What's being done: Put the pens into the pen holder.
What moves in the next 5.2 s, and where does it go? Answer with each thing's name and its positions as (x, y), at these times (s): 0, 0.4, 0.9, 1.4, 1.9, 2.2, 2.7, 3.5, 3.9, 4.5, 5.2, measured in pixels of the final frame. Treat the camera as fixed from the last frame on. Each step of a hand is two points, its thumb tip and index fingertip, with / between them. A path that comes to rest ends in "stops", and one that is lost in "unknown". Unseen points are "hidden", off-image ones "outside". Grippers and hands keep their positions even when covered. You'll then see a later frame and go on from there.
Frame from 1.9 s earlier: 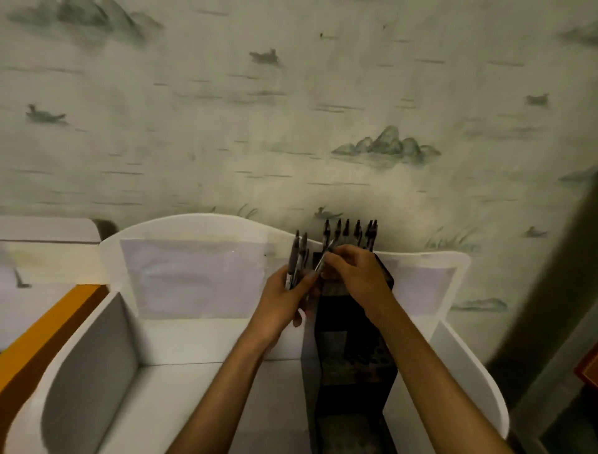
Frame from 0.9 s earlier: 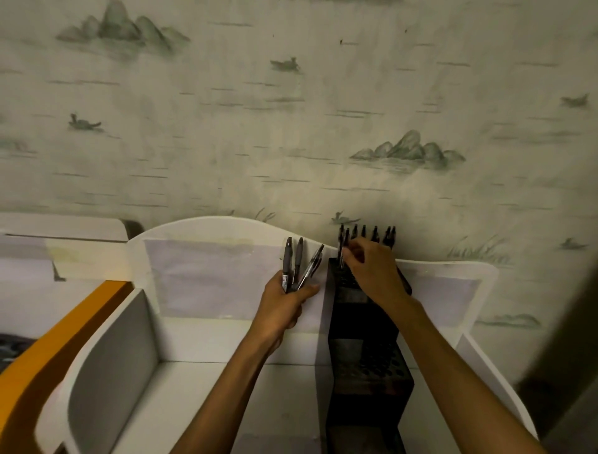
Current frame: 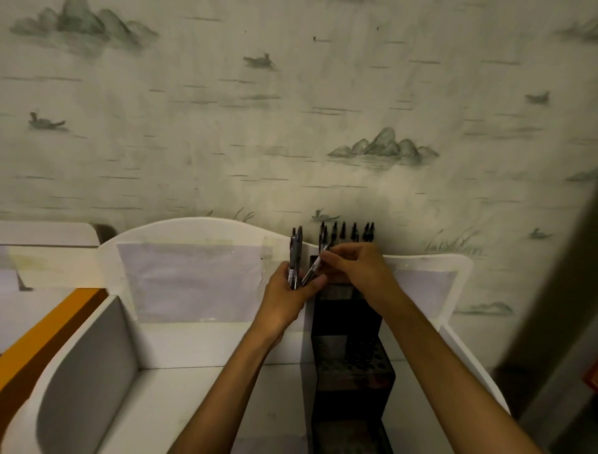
small bunch of black pens: (295, 259) (282, 255) (281, 257) (289, 256) (301, 261) (301, 266) (297, 262) (296, 258) (300, 258) hidden hidden
black click pen: (316, 264) (338, 238) (340, 233) (334, 247) hidden hidden hidden hidden hidden hidden hidden
black click pen: hidden hidden hidden hidden hidden (313, 259) (363, 225) (347, 235) (345, 245) hidden hidden
black click pen: hidden hidden hidden hidden hidden hidden hidden hidden hidden (307, 271) (364, 222)
left hand: (322, 272)/(309, 269) (290, 264)/(292, 273) (288, 267)/(292, 270) (291, 265)/(300, 269) (311, 267)/(318, 274) (315, 270)/(322, 273) (296, 273)/(302, 276) (295, 269)/(301, 272) (297, 271)/(306, 274) (315, 268)/(314, 267) (296, 260)/(303, 256)
right hand: (322, 254)/(320, 253) (351, 228)/(350, 225) (343, 222)/(345, 218) (337, 243)/(340, 237) (325, 239)/(327, 236) (316, 245)/(318, 244) (378, 211)/(370, 212) (352, 226)/(351, 222) (350, 241)/(352, 235) (320, 271)/(315, 256) (361, 233)/(365, 230)

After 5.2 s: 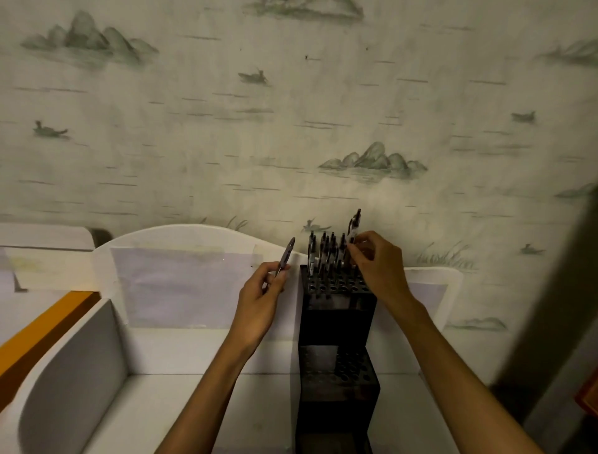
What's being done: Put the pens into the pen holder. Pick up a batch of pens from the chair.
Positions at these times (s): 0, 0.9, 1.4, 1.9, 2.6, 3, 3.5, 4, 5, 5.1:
black click pen: (352, 233) (343, 257) (343, 256) hidden hidden hidden hidden hidden hidden hidden
black click pen: (279, 263) (287, 269) (294, 276) (301, 282) (354, 232) (359, 237) (358, 252) (357, 255) hidden hidden
left hand: (283, 269)/(289, 264) (288, 275)/(294, 270) (295, 281)/(296, 274) (309, 282)/(302, 272) (296, 283)/(296, 273) (296, 287)/(295, 272) (302, 289)/(302, 277) (306, 293)/(305, 282) (180, 355)/(185, 322) (126, 378)/(135, 342)
right hand: (349, 244)/(353, 241) (340, 267)/(342, 268) (349, 257)/(350, 254) (311, 282)/(306, 269) (354, 247)/(355, 243) (355, 250)/(358, 248) (349, 266)/(351, 264) (349, 269)/(351, 271) (221, 341)/(221, 322) (172, 359)/(173, 339)

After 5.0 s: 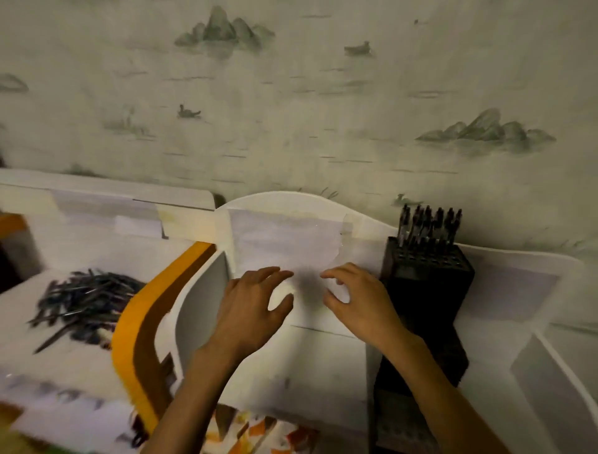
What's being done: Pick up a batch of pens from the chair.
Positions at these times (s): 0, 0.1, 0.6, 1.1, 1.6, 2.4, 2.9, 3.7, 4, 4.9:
large bunch of black pens: hidden hidden hidden hidden hidden hidden hidden (44, 298) (42, 298) (61, 312)
left hand: (292, 292)/(292, 270) (254, 302)/(256, 279) (24, 371)/(49, 342) outside outside/(6, 314) (30, 301)/(54, 285) (32, 306)/(35, 304) (51, 300)/(40, 308) (47, 296)/(41, 307) (59, 314)/(61, 311)
right hand: (322, 288)/(321, 274) (284, 295)/(283, 281) (64, 348)/(68, 331) (28, 347)/(34, 334) (54, 313)/(59, 305) (69, 309)/(75, 303) (79, 305)/(84, 298) (90, 304)/(93, 299) (96, 304)/(101, 298) (102, 308)/(105, 302)

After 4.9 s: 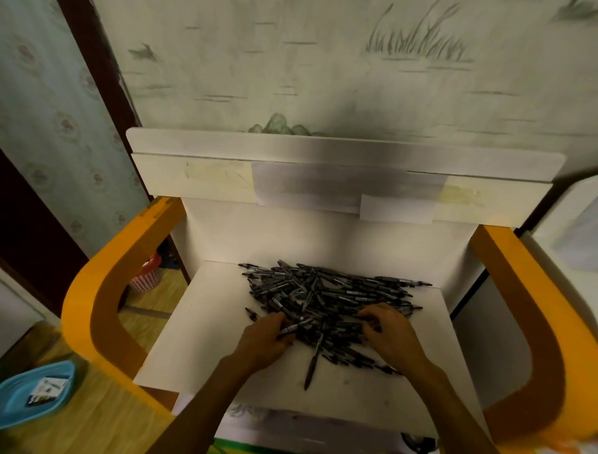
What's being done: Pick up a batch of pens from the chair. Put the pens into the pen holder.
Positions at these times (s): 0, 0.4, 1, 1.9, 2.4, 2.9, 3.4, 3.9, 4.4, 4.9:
large bunch of black pens: (292, 328) (289, 320) (309, 332) (251, 309) (237, 296) (245, 312) (248, 312) (299, 303) (532, 369) outside
left hand: (293, 332)/(288, 326) (290, 330)/(292, 326) (321, 343)/(307, 345) (268, 314)/(256, 327) (250, 306)/(237, 293) (259, 311)/(256, 321) (270, 318)/(256, 328) (317, 318)/(304, 330) (562, 408)/(536, 420) outside
right hand: (363, 322)/(357, 313) (361, 321)/(355, 314) (364, 321)/(357, 312) (350, 319)/(344, 311) (344, 306)/(339, 295) (340, 307)/(339, 294) (342, 314)/(341, 301) (377, 325)/(375, 312) outside outside

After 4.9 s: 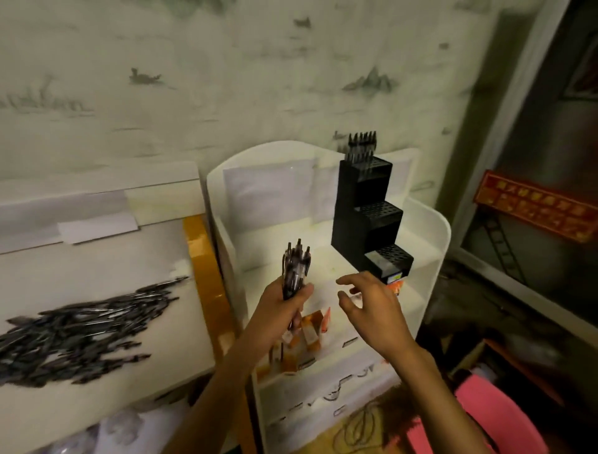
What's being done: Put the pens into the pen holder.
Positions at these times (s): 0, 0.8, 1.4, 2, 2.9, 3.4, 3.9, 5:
large bunch of black pens: (295, 271) (342, 196) (356, 166) (363, 161) (348, 161) (350, 162) (353, 160) (341, 163)
black click pen: hidden hidden (370, 162) (380, 148) (382, 137) (381, 143) (380, 145) hidden
black click pen: hidden hidden hidden hidden hidden hidden (363, 154) (368, 138)
left hand: (311, 284)/(305, 295) (349, 201)/(351, 210) (367, 169)/(368, 176) (370, 164)/(372, 174) (357, 166)/(360, 171) (358, 164)/(361, 171) (361, 163)/(364, 170) (347, 167)/(349, 172)
right hand: (339, 293)/(336, 281) (378, 208)/(373, 203) (374, 166)/(370, 164) (384, 141)/(379, 145) (380, 133)/(379, 134) (378, 142)/(379, 147) (380, 146)/(383, 151) (372, 128)/(370, 129)

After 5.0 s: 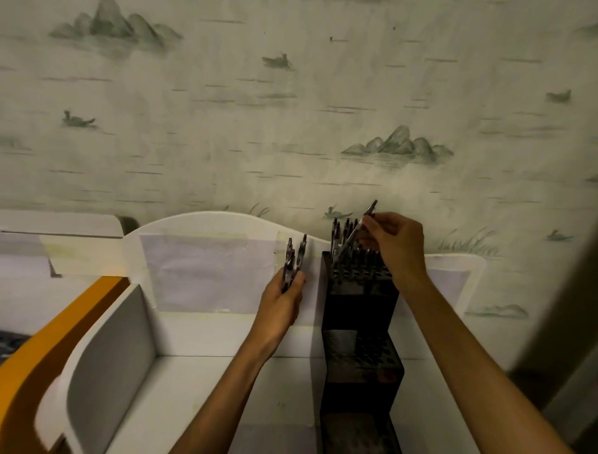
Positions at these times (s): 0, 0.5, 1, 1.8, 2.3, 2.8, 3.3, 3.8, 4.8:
large bunch of black pens: (293, 263) (291, 262) (293, 261) (309, 270) (293, 266) (295, 266) (299, 267) (308, 272) (307, 264)
black click pen: (355, 232) (344, 233) (335, 246) hidden hidden hidden hidden hidden hidden
black click pen: hidden hidden hidden (325, 260) (363, 220) (354, 232) (345, 249) hidden hidden
black click pen: hidden hidden hidden hidden hidden hidden hidden (329, 263) (374, 223)
left hand: (300, 273)/(305, 281) (296, 272)/(304, 278) (296, 272)/(305, 277) (317, 272)/(327, 287) (300, 272)/(307, 284) (303, 270)/(312, 269) (307, 272)/(314, 276) (326, 273)/(333, 286) (309, 273)/(315, 290)
right hand: (365, 219)/(364, 218) (344, 225)/(347, 222) (336, 244)/(339, 240) (330, 255)/(328, 254) (366, 214)/(367, 216) (354, 230)/(357, 227) (350, 251)/(352, 247) (333, 260)/(330, 257) (378, 213)/(377, 215)

